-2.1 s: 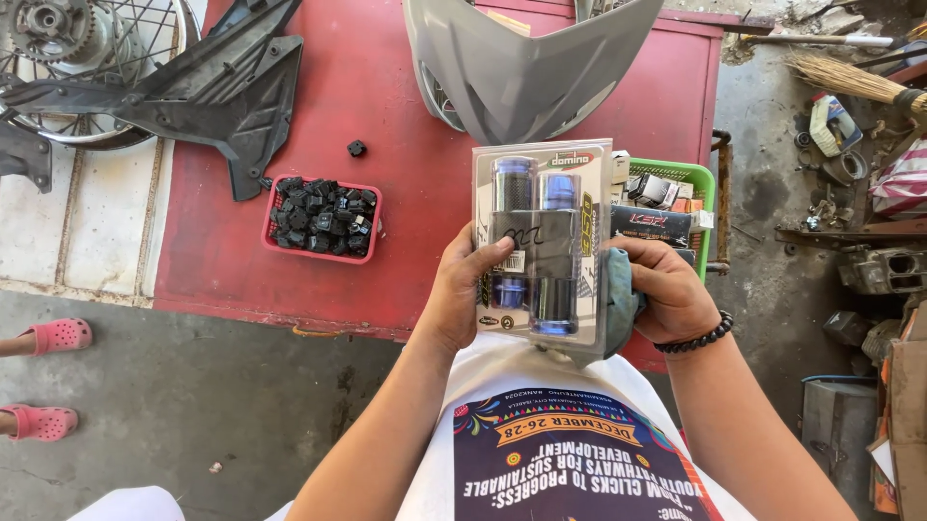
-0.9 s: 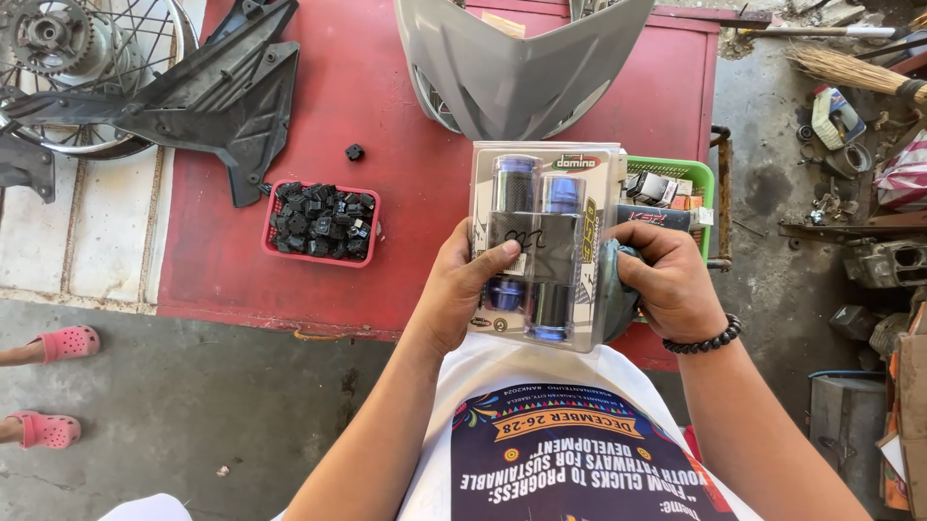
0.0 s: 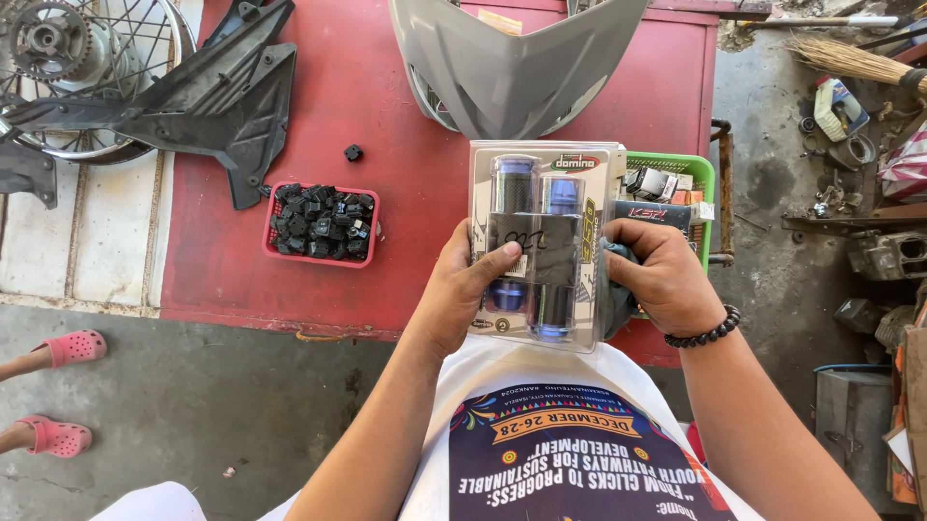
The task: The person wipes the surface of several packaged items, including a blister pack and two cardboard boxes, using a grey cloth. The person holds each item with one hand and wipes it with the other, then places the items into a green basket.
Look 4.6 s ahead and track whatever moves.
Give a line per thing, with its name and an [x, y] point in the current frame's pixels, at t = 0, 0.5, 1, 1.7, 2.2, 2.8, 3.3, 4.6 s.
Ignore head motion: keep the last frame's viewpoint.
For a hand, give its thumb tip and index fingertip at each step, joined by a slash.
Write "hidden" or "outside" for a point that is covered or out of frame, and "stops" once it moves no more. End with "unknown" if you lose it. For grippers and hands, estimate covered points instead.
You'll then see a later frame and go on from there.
grey-blue cloth: [617, 294] [619, 298] [619, 295] [611, 298] [608, 269] [591, 271] hidden [618, 292]
right hand: [587, 252]/[587, 252] [580, 263]/[596, 262] [581, 266]/[597, 263] [571, 275]/[585, 273] [569, 274]/[581, 261] [569, 278]/[576, 254] [575, 287]/[579, 263] [587, 292]/[586, 269]

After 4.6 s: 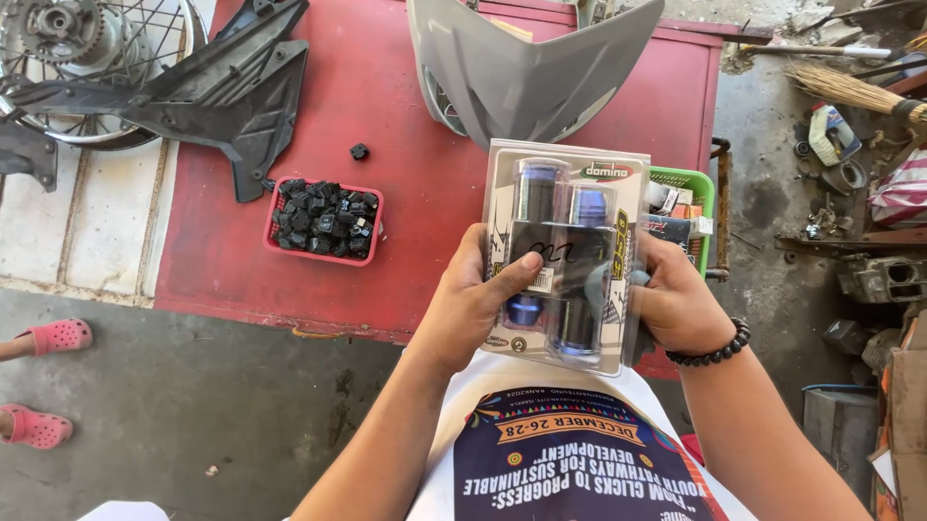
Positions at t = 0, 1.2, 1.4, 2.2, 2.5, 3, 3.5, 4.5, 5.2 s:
clear blister pack of handlebar grips: [563, 253] [540, 245] [526, 242] [544, 252] [539, 255] [518, 278] [517, 280] [535, 272] [546, 232]
grey-blue cloth: [626, 297] [636, 299] [648, 300] [601, 327] [594, 331] [567, 339] [566, 339] [581, 342] [586, 338]
left hand: [545, 251]/[522, 248] [522, 246]/[502, 237] [502, 253]/[495, 237] [528, 273]/[516, 249] [522, 296]/[511, 255] [500, 315]/[491, 285] [500, 312]/[491, 289] [527, 301]/[514, 281] [519, 287]/[497, 282]
right hand: [594, 296]/[595, 273] [622, 267]/[610, 225] [655, 265]/[634, 238] [583, 308]/[582, 275] [581, 309]/[580, 274] [551, 325]/[548, 300] [551, 324]/[550, 309] [565, 319]/[565, 310] [581, 313]/[584, 305]

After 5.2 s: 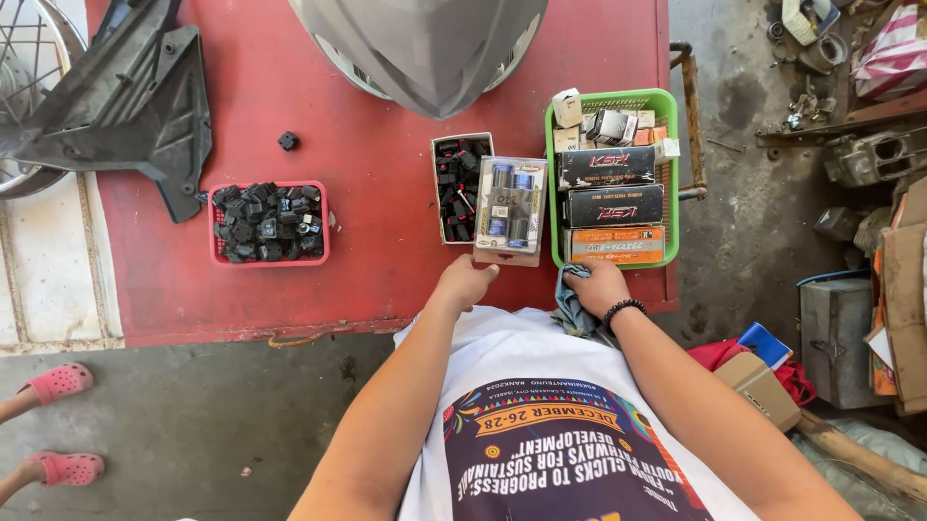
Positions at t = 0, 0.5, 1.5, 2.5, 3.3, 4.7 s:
clear blister pack of handlebar grips: [510, 210] [517, 197] stops
grey-blue cloth: [575, 304] [587, 302] [617, 297] [638, 297] [568, 293] [598, 293]
orange and white cardboard box: [617, 245] [617, 245] [604, 235] [594, 244] [525, 259] [537, 273]
left hand: [494, 269]/[473, 263] [523, 261]/[509, 252] [568, 258]/[544, 240] [547, 246]/[520, 247] [503, 263]/[482, 254] [513, 283]/[492, 255]
right hand: [566, 280]/[569, 269] [583, 277]/[590, 268] [630, 270]/[640, 247] [639, 251]/[648, 237] [561, 237]/[592, 216] [562, 236]/[607, 222]

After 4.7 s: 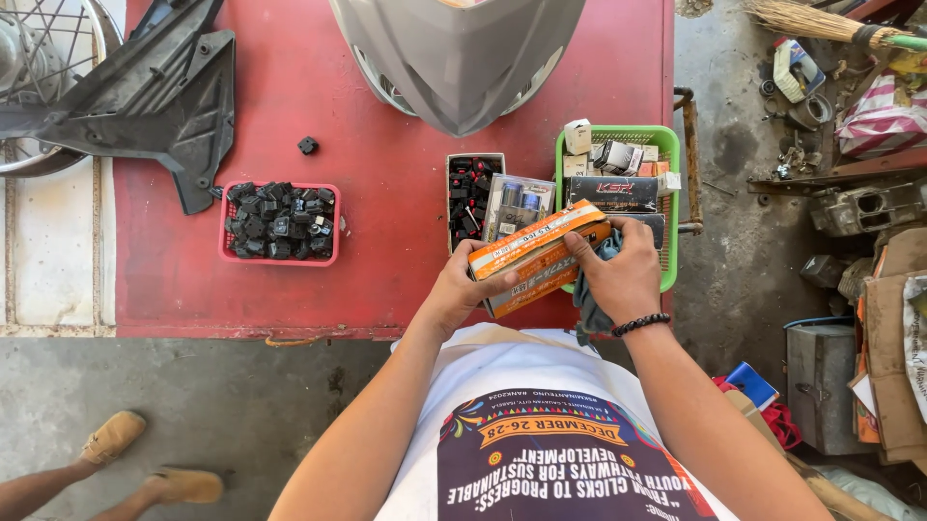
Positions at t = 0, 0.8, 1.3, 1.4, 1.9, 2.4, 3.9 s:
grey-blue cloth: [594, 292] [617, 297] [613, 287] [611, 275] [576, 202] [555, 208] [522, 255]
orange and white cardboard box: [540, 258] [556, 264] [542, 268] [537, 265] [524, 232] [519, 249] [479, 229]
left hand: [514, 275]/[494, 253] [520, 286]/[509, 246] [549, 266]/[543, 232] [535, 259]/[529, 235] [512, 208]/[499, 181] [504, 217]/[498, 181] [440, 212]/[478, 218]
right hand: [563, 234]/[604, 228] [606, 240]/[617, 220] [582, 236]/[598, 210] [608, 207]/[617, 196] [532, 228]/[530, 220] [523, 234]/[529, 214] [516, 252]/[516, 250]

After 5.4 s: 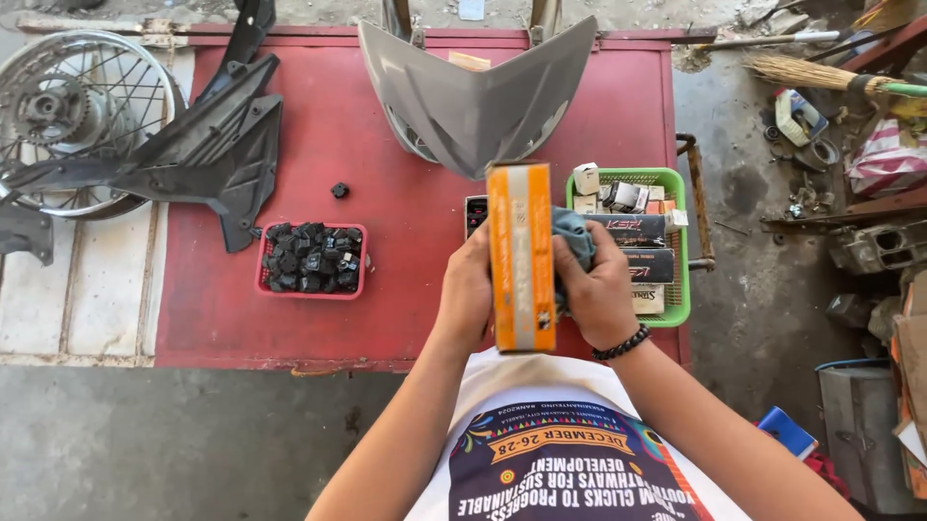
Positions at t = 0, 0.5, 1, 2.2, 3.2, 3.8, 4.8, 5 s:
grey-blue cloth: [571, 243] [524, 267] [534, 304] hidden [544, 276] [534, 281] [528, 205] [518, 285]
orange and white cardboard box: [521, 258] [498, 263] [491, 268] [516, 285] [459, 253] [466, 245] [521, 285] [494, 269]
left hand: [485, 231]/[508, 212] [451, 240]/[493, 235] [441, 244]/[482, 238] [473, 261]/[512, 258] [405, 241]/[442, 225] [407, 242]/[443, 222] [508, 249]/[524, 273] [464, 233]/[497, 231]
right hand: [548, 238]/[550, 232] [523, 304]/[520, 291] [533, 334]/[538, 337] [527, 269]/[524, 254] [538, 292]/[534, 282] [494, 326]/[498, 332] [518, 202]/[518, 194] [503, 298]/[501, 289]

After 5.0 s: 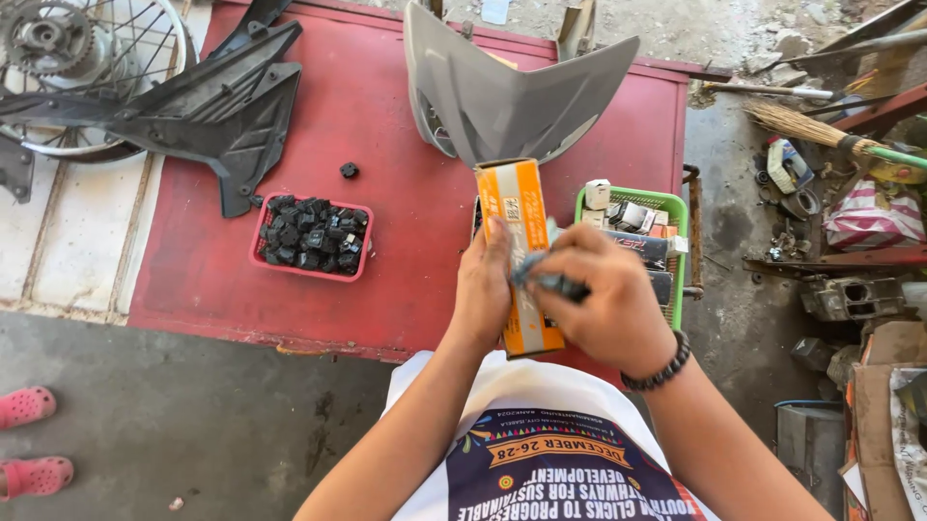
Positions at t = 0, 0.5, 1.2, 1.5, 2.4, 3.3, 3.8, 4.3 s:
grey-blue cloth: [549, 275] [563, 276] [618, 264] [556, 250] [600, 238] [594, 277] [584, 293] [582, 264]
orange and white cardboard box: [519, 258] [531, 258] [533, 265] [531, 276] [539, 291] [532, 255] [551, 260] [516, 244]
left hand: [498, 216]/[523, 221] [520, 215]/[519, 209] [523, 224]/[520, 214] [527, 240]/[535, 227] [500, 245]/[537, 262] [471, 220]/[518, 225] [540, 254]/[543, 260] [483, 229]/[517, 232]
right hand: [531, 286]/[532, 277] [551, 299]/[556, 286] [550, 296]/[541, 295] [555, 255]/[550, 243] [580, 239]/[589, 238] [572, 282]/[587, 263] [546, 317]/[553, 299] [553, 304]/[541, 287]

